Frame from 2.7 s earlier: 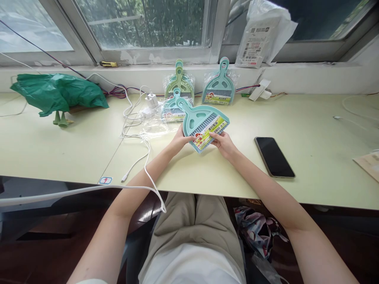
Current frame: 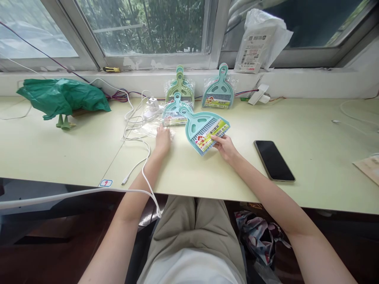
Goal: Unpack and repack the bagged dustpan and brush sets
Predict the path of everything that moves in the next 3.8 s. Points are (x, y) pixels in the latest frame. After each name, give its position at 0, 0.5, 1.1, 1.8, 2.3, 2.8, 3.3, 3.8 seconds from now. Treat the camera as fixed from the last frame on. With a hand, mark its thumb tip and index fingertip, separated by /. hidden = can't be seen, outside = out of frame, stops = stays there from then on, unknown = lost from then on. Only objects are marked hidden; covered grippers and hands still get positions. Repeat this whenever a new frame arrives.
clear plastic bag: (156, 126) (163, 125) (163, 119) (176, 114) (168, 113) (182, 110) (175, 106) (181, 108)
left hand: (166, 136)/(171, 135) (172, 137)/(178, 139) (168, 132)/(176, 122) (183, 135)/(194, 126) (175, 124)/(162, 112) (188, 129)/(185, 118) (179, 126)/(169, 109) (182, 132)/(179, 114)

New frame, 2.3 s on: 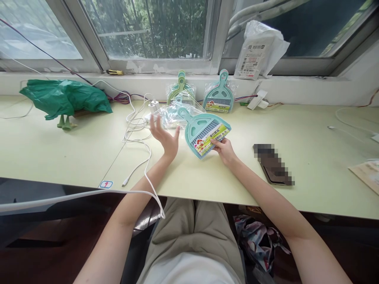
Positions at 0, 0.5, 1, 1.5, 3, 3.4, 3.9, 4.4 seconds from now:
teal dustpan and brush set: (205, 133) (205, 131) (207, 132) (209, 131) (207, 131) (208, 128) stops
clear plastic bag: (170, 116) (184, 113) (177, 109) (183, 111) (197, 122) (201, 119) (205, 125) (208, 126)
left hand: (177, 127)/(164, 114) (189, 132)/(186, 121) (180, 129)/(171, 112) (183, 135)/(180, 117) (199, 144)/(202, 138) (198, 137)/(201, 131) (203, 144)/(206, 139) (202, 144)/(208, 137)

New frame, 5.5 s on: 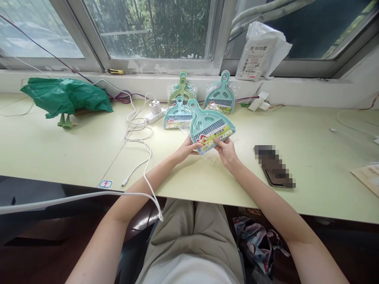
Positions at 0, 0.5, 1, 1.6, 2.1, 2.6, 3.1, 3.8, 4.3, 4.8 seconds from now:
teal dustpan and brush set: (210, 128) (210, 127) (210, 126) (210, 127) (210, 127) (210, 127) (211, 126) (209, 127) (193, 124) (198, 129)
clear plastic bag: (210, 131) (210, 130) (210, 129) (211, 130) (211, 130) (210, 130) (212, 129) (210, 131) (195, 127) (199, 131)
left hand: (203, 144)/(200, 133) (202, 144)/(199, 130) (201, 144)/(199, 130) (203, 145)/(199, 130) (202, 145)/(198, 129) (202, 145)/(199, 130) (202, 145)/(199, 130) (200, 145)/(198, 131) (184, 135)/(187, 130) (187, 138)/(191, 136)
right hand: (215, 138)/(217, 135) (215, 137)/(217, 135) (218, 135)/(217, 133) (217, 136)/(218, 133) (218, 136)/(217, 134) (222, 133)/(218, 132) (225, 132)/(219, 131) (223, 133)/(216, 133) (230, 135)/(228, 125) (220, 137)/(214, 131)

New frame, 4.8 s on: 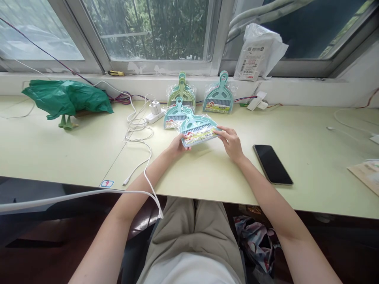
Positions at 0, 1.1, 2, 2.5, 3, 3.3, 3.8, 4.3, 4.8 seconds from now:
teal dustpan and brush set: (198, 129) (203, 132) (206, 133) (209, 126) (205, 126) stops
clear plastic bag: (198, 130) (204, 133) (207, 135) (209, 128) (205, 128) stops
left hand: (187, 138)/(191, 135) (195, 145)/(198, 139) (197, 147)/(198, 137) (199, 141)/(198, 132) (194, 135)/(192, 132) (194, 135)/(192, 132) (197, 137)/(194, 131) (199, 138)/(193, 134) (195, 134)/(192, 135)
right hand: (219, 136)/(213, 130) (221, 134)/(220, 136) (220, 139)/(222, 135) (222, 136)/(226, 132) (219, 135)/(224, 133) (219, 133)/(223, 129) stops

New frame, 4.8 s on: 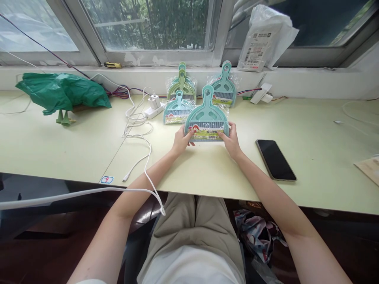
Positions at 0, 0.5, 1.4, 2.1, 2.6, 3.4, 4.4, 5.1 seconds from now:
teal dustpan and brush set: (207, 121) (207, 121) (206, 120) (205, 120) (203, 121) (204, 124) (204, 123) (223, 113)
clear plastic bag: (207, 123) (207, 123) (206, 122) (205, 122) (203, 124) (204, 126) (204, 125) (223, 115)
left hand: (195, 129)/(192, 130) (194, 129)/(192, 130) (194, 127)/(192, 128) (192, 125)/(190, 131) (188, 125)/(186, 131) (193, 128)/(191, 130) (195, 129)/(191, 131) (178, 127)/(176, 124)
right hand: (218, 131)/(224, 124) (218, 131)/(224, 123) (221, 129)/(222, 121) (220, 129)/(222, 123) (217, 131)/(219, 124) (219, 136)/(218, 126) (215, 134)/(219, 124) (231, 126)/(235, 123)

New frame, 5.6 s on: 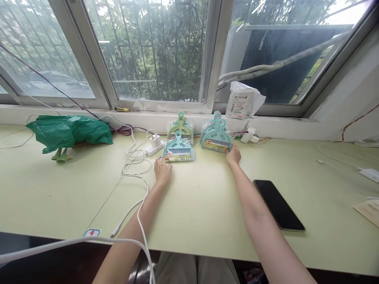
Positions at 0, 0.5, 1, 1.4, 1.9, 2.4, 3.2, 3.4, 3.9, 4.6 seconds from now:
bagged light blue dustpan and brush set: (178, 151) (178, 151) (178, 151) (178, 151) (180, 150) (187, 160) (196, 169) (193, 165) (199, 164) (200, 169)
left hand: (169, 165)/(168, 159) (170, 164)/(171, 160) (171, 164)/(173, 160) (171, 164)/(172, 161) (170, 163)/(170, 159) (177, 164)/(175, 158) (186, 165)/(188, 169) (182, 163)/(182, 169) (189, 168)/(192, 167) (179, 161)/(182, 163)
right hand: (226, 148)/(230, 145) (224, 142)/(228, 140) (225, 143)/(230, 140) (225, 143)/(231, 140) (229, 140)/(233, 137) (198, 162)/(198, 157) (213, 179)/(204, 167) (201, 182)/(195, 181) (208, 169)/(207, 167) (208, 171)/(211, 165)

